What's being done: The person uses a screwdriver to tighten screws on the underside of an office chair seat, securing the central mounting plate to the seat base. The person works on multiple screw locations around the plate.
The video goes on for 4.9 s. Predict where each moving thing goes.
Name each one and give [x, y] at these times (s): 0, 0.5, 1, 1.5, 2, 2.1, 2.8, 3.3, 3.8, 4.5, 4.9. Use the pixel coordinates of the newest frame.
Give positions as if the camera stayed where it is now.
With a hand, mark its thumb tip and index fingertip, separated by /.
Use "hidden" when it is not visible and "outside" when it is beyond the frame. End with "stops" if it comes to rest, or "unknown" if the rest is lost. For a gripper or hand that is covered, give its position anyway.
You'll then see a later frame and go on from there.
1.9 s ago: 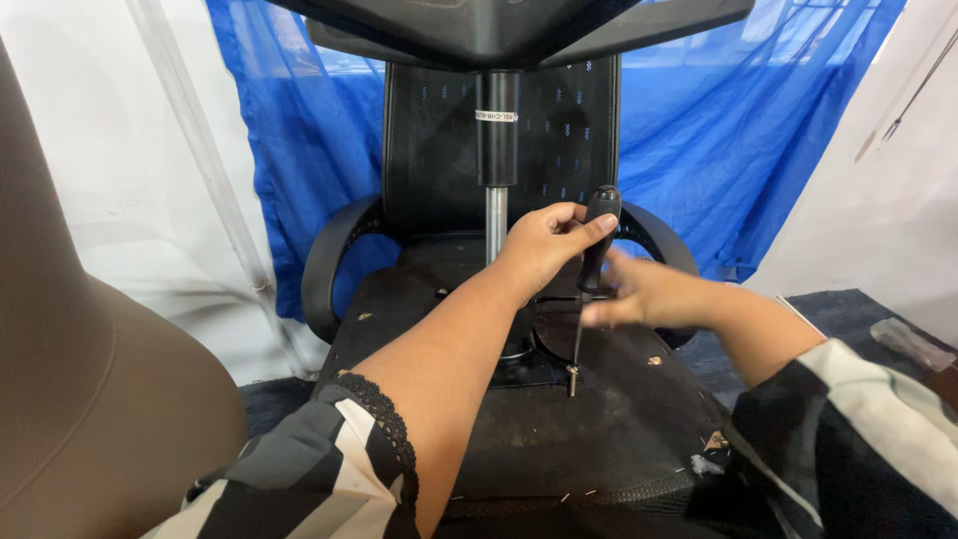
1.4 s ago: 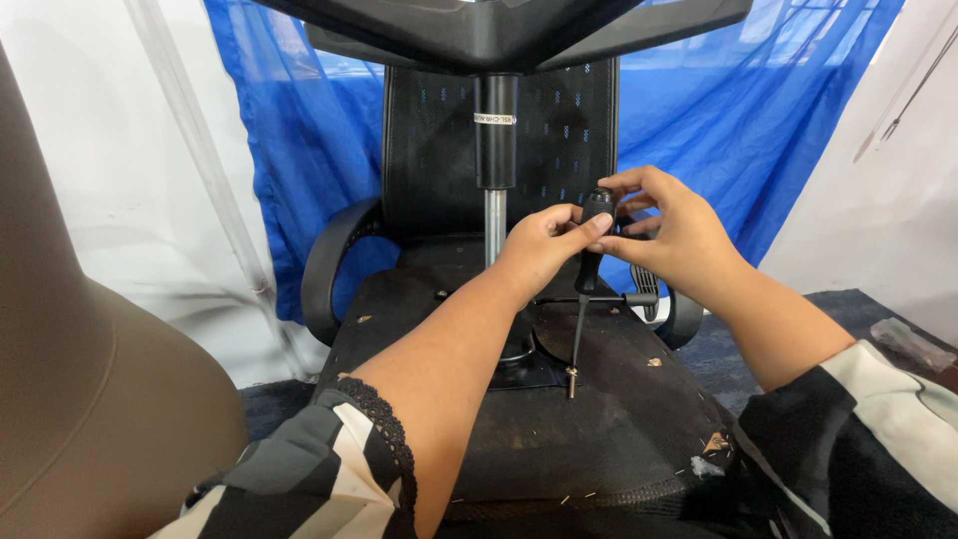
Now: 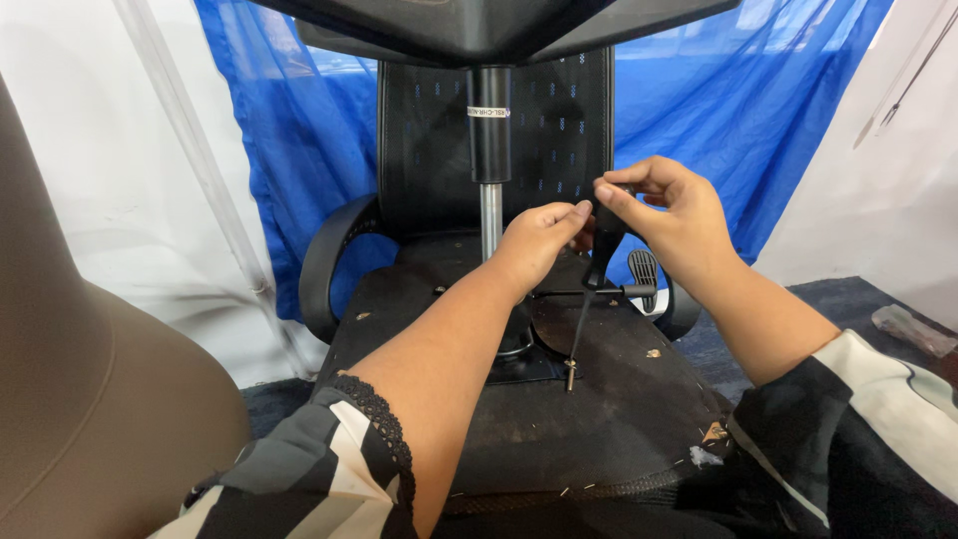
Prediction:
left hand: [589, 205]/[600, 231] [582, 196]/[592, 234] [584, 193]/[597, 233] [583, 196]/[596, 231] [589, 200]/[598, 235] [590, 201]/[597, 237] [585, 199]/[598, 240] [592, 214]/[592, 237] [593, 200]/[606, 226] [577, 183]/[597, 226] [572, 189]/[596, 228]
right hand: [606, 193]/[609, 185] [610, 195]/[594, 180] [627, 194]/[611, 172] [627, 195]/[612, 178] [614, 195]/[611, 185] [617, 189]/[611, 172] [606, 204]/[605, 184] [620, 190]/[597, 181] [614, 195]/[595, 175] [589, 221]/[592, 174] [570, 247]/[591, 172]

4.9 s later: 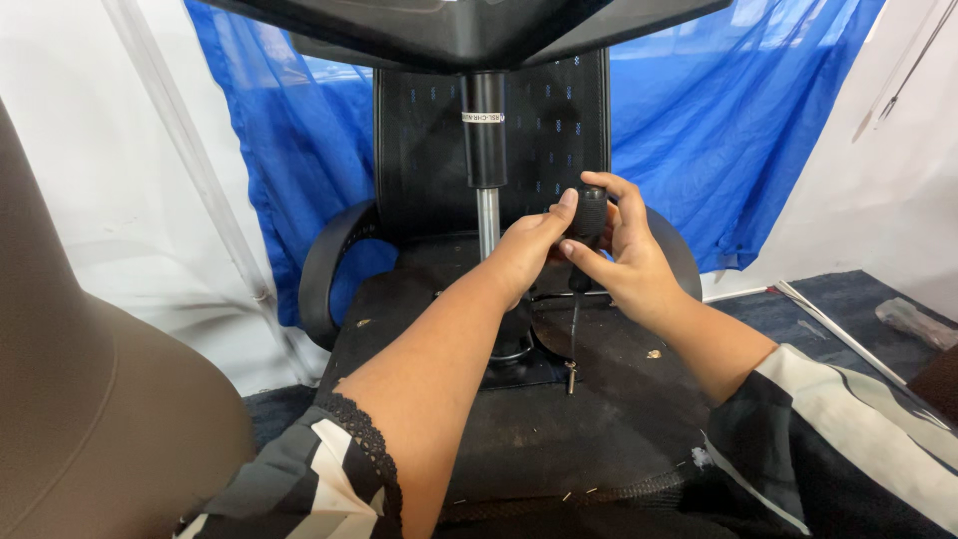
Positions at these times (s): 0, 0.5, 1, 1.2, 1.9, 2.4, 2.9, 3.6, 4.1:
left hand: [569, 191]/[594, 229] [576, 194]/[599, 236] [585, 206]/[600, 244] [597, 215]/[593, 248] [576, 202]/[596, 232] [594, 211]/[589, 231] [585, 203]/[595, 238] [595, 221]/[590, 242] [596, 216]/[597, 243]
right hand: [566, 249]/[587, 174] [594, 212]/[589, 190] [608, 192]/[594, 189] [595, 195]/[595, 182] [610, 193]/[591, 180] stops

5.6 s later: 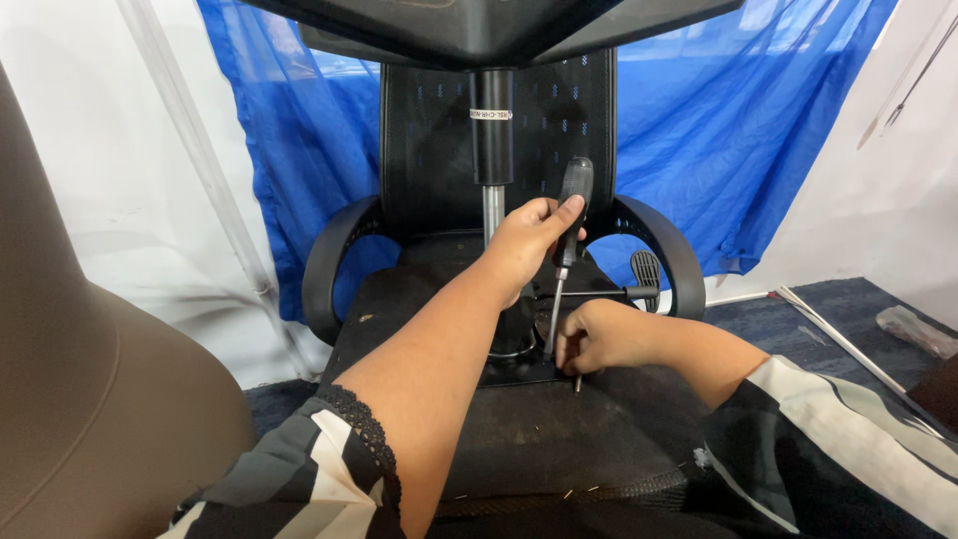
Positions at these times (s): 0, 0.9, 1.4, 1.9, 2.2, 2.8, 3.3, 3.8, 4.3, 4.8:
metal screw: [578, 382] [596, 393] [595, 395] [570, 396] [553, 396] [515, 391] [524, 393] [518, 394] stops
right hand: [570, 373]/[565, 367] [597, 384]/[589, 380] [598, 386]/[584, 372] [573, 399]/[557, 387] [563, 406]/[543, 397] [528, 402]/[507, 391] [539, 408]/[507, 393] [522, 401]/[500, 395] [518, 401]/[510, 383] [525, 397]/[508, 379]

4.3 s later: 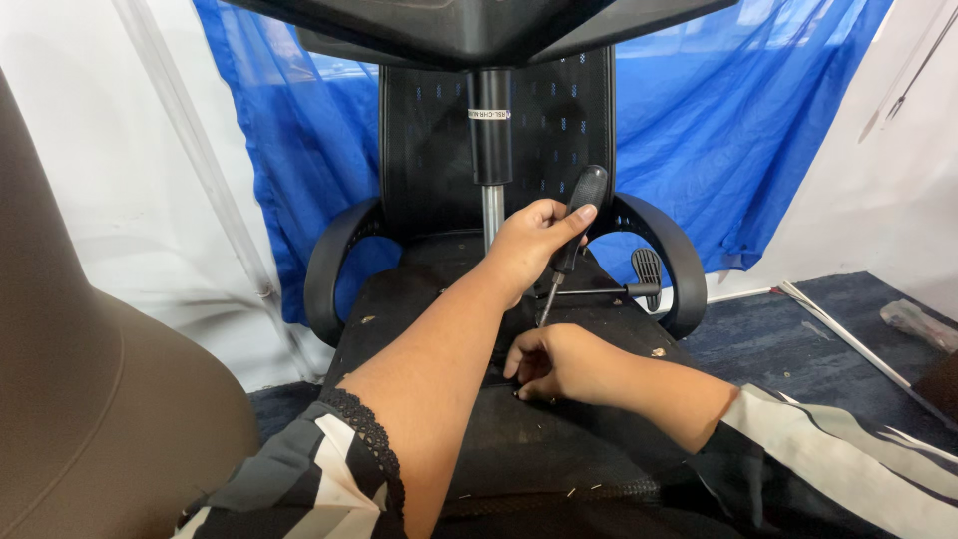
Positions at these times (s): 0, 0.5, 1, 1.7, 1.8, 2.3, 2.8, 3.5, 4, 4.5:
metal screw: hidden hidden hidden hidden hidden hidden [580, 371] hidden hidden [574, 338]
right hand: [522, 399]/[513, 381] [528, 395]/[512, 377] [518, 396]/[513, 381] [561, 407]/[538, 392] [570, 404]/[549, 390] [565, 402]/[561, 398] [598, 376]/[582, 374] [576, 345]/[560, 343] [577, 348]/[559, 338] [576, 347]/[569, 336]

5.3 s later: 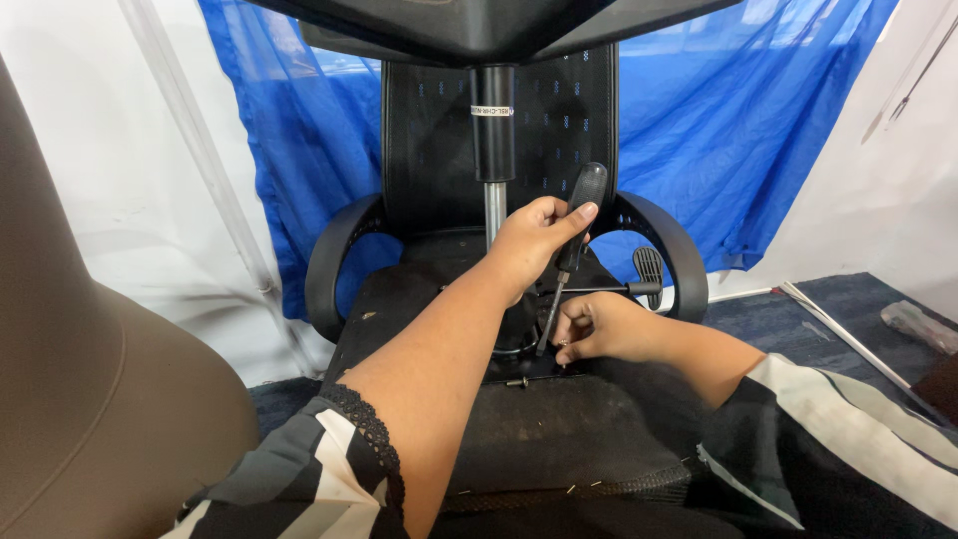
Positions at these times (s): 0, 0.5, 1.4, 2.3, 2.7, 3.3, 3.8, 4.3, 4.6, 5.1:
left hand: [596, 205]/[586, 222] [595, 207]/[587, 226] [596, 208]/[587, 228] [595, 207]/[586, 227] [596, 208]/[586, 226] [597, 210]/[588, 227] [610, 232]/[598, 233] [611, 232]/[598, 237] [609, 229]/[596, 236] [608, 224]/[595, 233]
right hand: [562, 361]/[563, 348] [577, 372]/[576, 358] [574, 374]/[573, 366] [580, 368]/[574, 359] [585, 356]/[566, 361] [573, 369]/[577, 353] [579, 357]/[575, 353] [579, 346]/[571, 348] stops

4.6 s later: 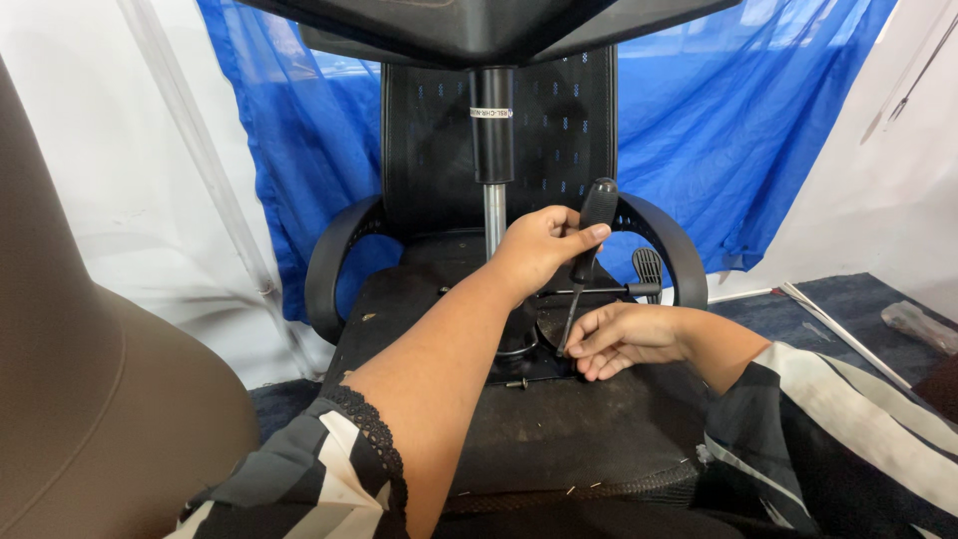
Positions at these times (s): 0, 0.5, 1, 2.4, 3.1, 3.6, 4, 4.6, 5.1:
black-handled screwdriver: [584, 262] [583, 260] [586, 262] [575, 253] stops
left hand: [608, 230]/[594, 238] [607, 225]/[593, 234] [602, 221]/[594, 233] [574, 207]/[585, 221] [556, 205]/[572, 204] [579, 217]/[567, 198] [574, 219]/[562, 204] [575, 220]/[565, 211] [578, 222]/[571, 206]

